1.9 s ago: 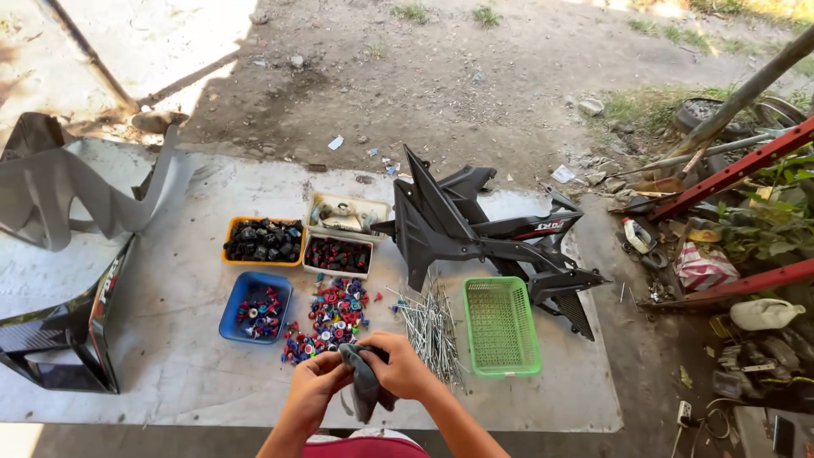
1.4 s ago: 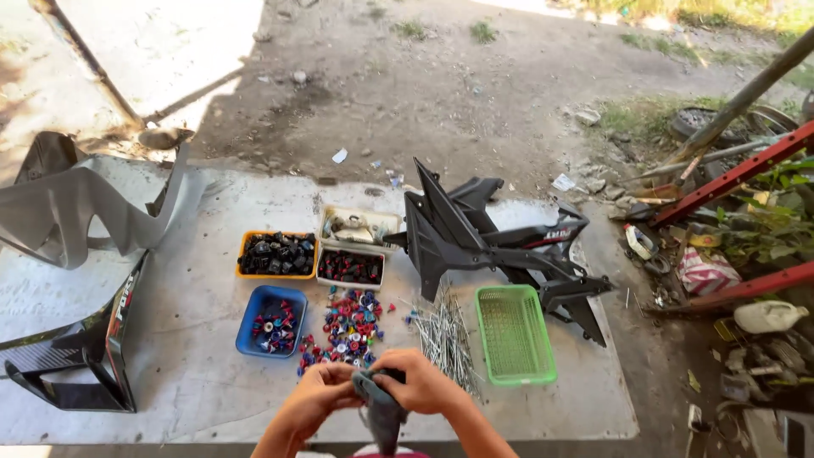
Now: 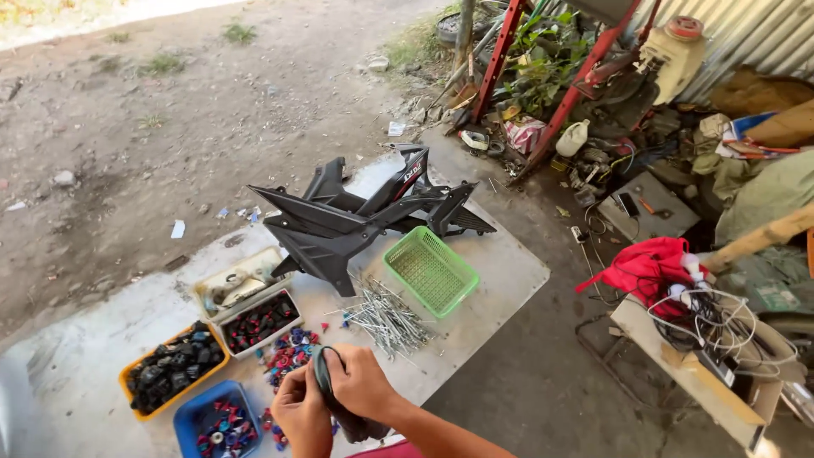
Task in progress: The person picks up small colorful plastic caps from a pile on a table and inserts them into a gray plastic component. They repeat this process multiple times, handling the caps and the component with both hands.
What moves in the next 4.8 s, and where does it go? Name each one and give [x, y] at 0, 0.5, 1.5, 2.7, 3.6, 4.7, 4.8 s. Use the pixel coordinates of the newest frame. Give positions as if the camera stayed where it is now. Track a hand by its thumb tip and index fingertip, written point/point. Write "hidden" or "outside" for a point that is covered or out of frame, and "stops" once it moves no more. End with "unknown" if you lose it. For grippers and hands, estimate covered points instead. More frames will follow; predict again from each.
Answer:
gray cloth rag: [336, 397] [414, 347] [331, 443] [272, 425] [321, 431] outside [307, 450]
handful of red and blue caps: hidden hidden hidden hidden [257, 401] [288, 433] [298, 449]
left hand: [312, 368]/[319, 369] [404, 352]/[403, 344] [319, 401]/[324, 400] [196, 439]/[195, 445] [263, 405]/[259, 398] [281, 429]/[287, 415] [292, 440]/[295, 427]
right hand: [327, 356]/[330, 369] [421, 337]/[429, 337] [334, 398]/[334, 409] [303, 409]/[287, 412] [328, 411]/[329, 425] [311, 442]/[296, 434] [306, 444]/[299, 423]

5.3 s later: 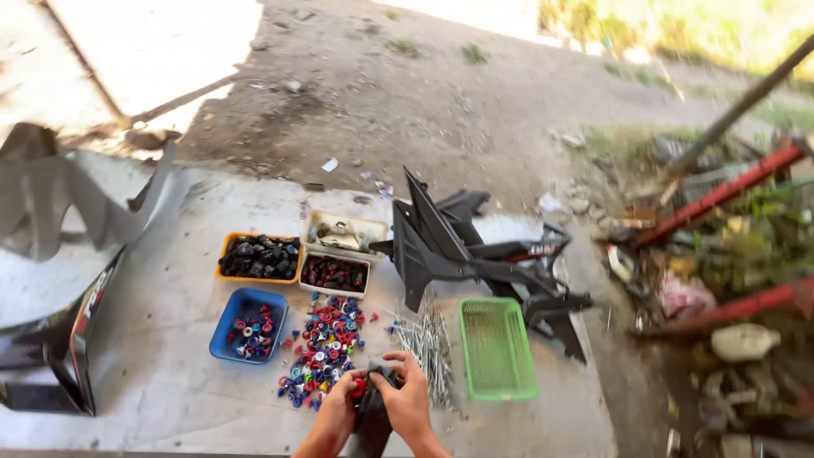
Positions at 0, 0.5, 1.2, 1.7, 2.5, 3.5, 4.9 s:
gray cloth rag: [375, 413] [352, 425] [251, 401] [264, 417] [356, 437] [309, 374] [362, 397]
handful of red and blue caps: [359, 385] hidden hidden hidden hidden hidden [373, 352]
left hand: [356, 385]/[374, 370] [334, 390]/[346, 405] [278, 328]/[265, 373] [270, 329]/[263, 365] [353, 337]/[346, 373] [312, 319]/[297, 351] [371, 357]/[379, 346]
right hand: [375, 382]/[382, 360] [349, 406]/[344, 386] [272, 385]/[261, 363] [284, 373]/[275, 355] [372, 395]/[355, 364] [304, 369]/[305, 341] [380, 360]/[363, 349]

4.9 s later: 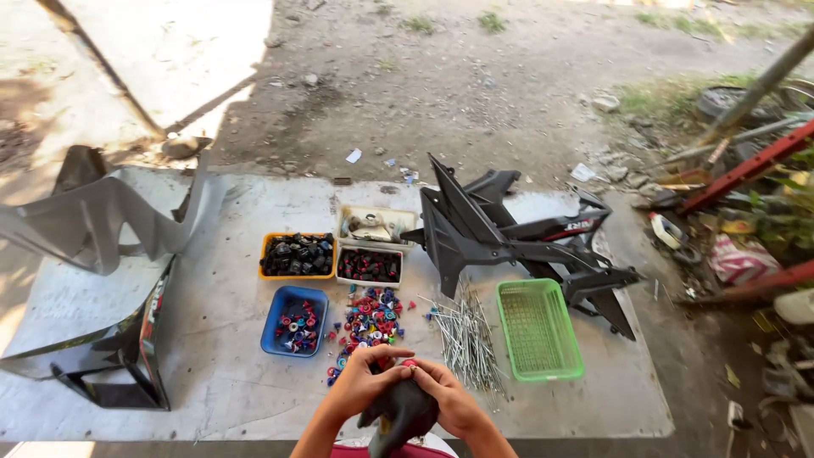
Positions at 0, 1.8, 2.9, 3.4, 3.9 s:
gray cloth rag: [401, 411] [359, 411] [383, 371] [373, 362] [338, 368]
handful of red and blue caps: [408, 365] [312, 319] hidden hidden [350, 340]
left hand: [406, 371]/[413, 358] [314, 314]/[314, 322] [366, 358]/[373, 349] [363, 349]/[375, 340] [346, 344]/[354, 343]
right hand: [415, 372]/[398, 361] [402, 366]/[399, 363] [384, 368]/[375, 353] [372, 343]/[368, 334] [352, 351]/[350, 341]

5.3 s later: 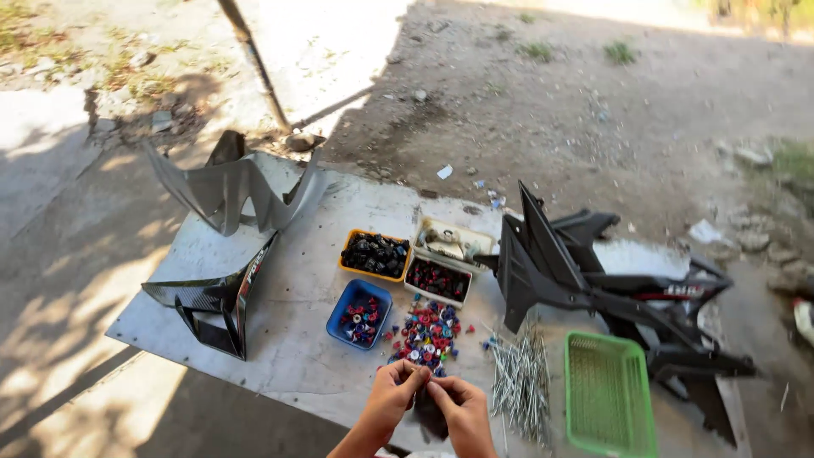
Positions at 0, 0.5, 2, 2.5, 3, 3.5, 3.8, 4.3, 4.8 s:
gray cloth rag: [430, 410] [421, 390] [388, 393] [417, 418] [419, 372] [375, 382] [382, 362] [409, 355] [439, 431]
handful of red and blue caps: hidden [412, 352] hidden hidden [323, 317] [348, 363] hidden hidden hidden
left hand: [425, 372]/[423, 383] [407, 343]/[412, 355] [392, 353]/[402, 349] [399, 372]/[405, 366] [334, 317]/[334, 318] [357, 349]/[358, 356] [378, 345]/[382, 340] [405, 364]/[400, 370] [434, 394]/[442, 395]
right hand: [433, 389]/[426, 387] [431, 365]/[425, 363] [395, 366]/[397, 361] [413, 372]/[411, 391] [444, 345]/[433, 354] [404, 362]/[400, 356] [386, 364]/[397, 340] [399, 371]/[398, 353] [441, 412]/[449, 414]

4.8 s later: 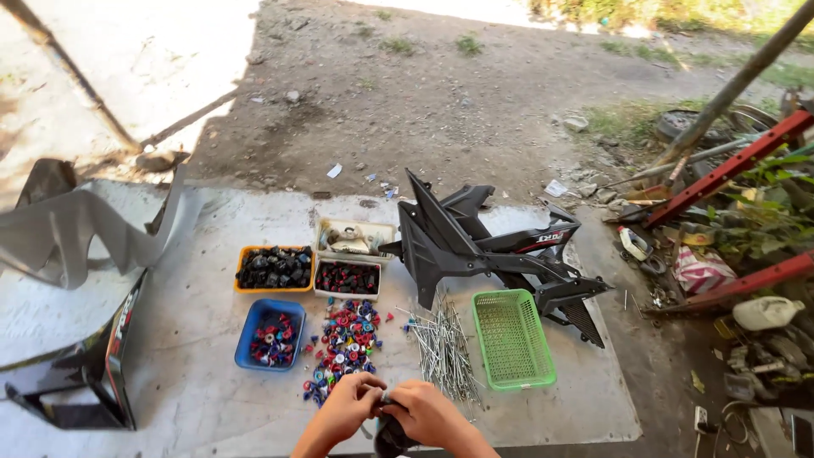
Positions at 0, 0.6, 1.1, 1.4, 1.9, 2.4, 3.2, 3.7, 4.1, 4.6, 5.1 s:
gray cloth rag: [390, 430] [353, 373] [303, 411] [304, 416] [331, 372] [350, 387] [336, 371] [339, 421] [351, 413] [370, 415] [369, 395]
handful of red and blue caps: hidden hidden hidden hidden [321, 345] [300, 354] [277, 364] [300, 339] hidden hidden hidden
left hand: [378, 396]/[386, 394] [336, 382]/[340, 383] [316, 371]/[317, 374] [313, 370]/[327, 357] [319, 355]/[321, 346] [342, 352]/[335, 367] [278, 359]/[273, 366] [304, 340]/[302, 340] [341, 363]/[339, 347] [324, 352]/[321, 343] [314, 350]/[322, 349]
right hand: [390, 411]/[398, 410] [357, 381]/[347, 368] [322, 379]/[316, 387] [343, 376]/[323, 374] [335, 367]/[341, 350] [353, 373]/[344, 359] [352, 357]/[341, 358] [346, 399]/[353, 397] [358, 409]/[360, 400] [380, 406]/[378, 400] [375, 387]/[373, 381]

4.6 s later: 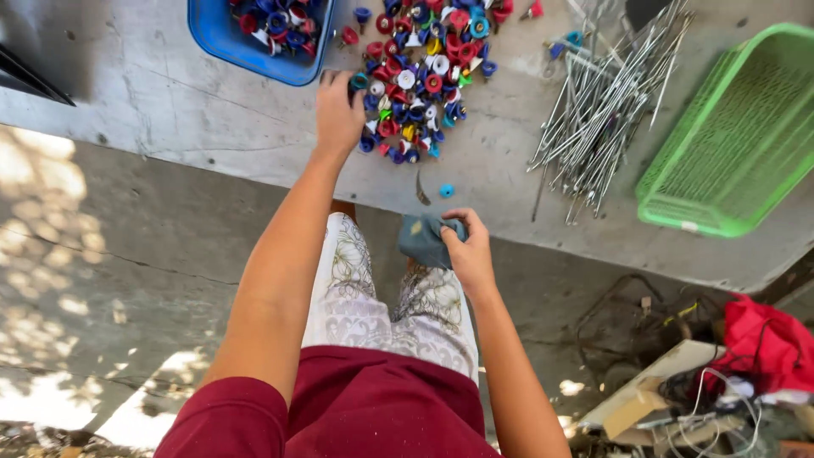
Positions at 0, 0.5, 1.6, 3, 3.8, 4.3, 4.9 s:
gray cloth rag: [427, 239] [439, 235] outside outside [384, 432] outside outside
handful of teal and blue caps: [357, 84] [359, 153] outside outside [370, 325] hidden hidden
left hand: [360, 95]/[357, 75] [348, 145]/[367, 144] outside outside [338, 301]/[343, 304] [481, 415]/[473, 402] [512, 411]/[507, 412]
right hand: [445, 232]/[444, 220] [453, 225]/[450, 213] outside outside/[499, 426] outside outside outside

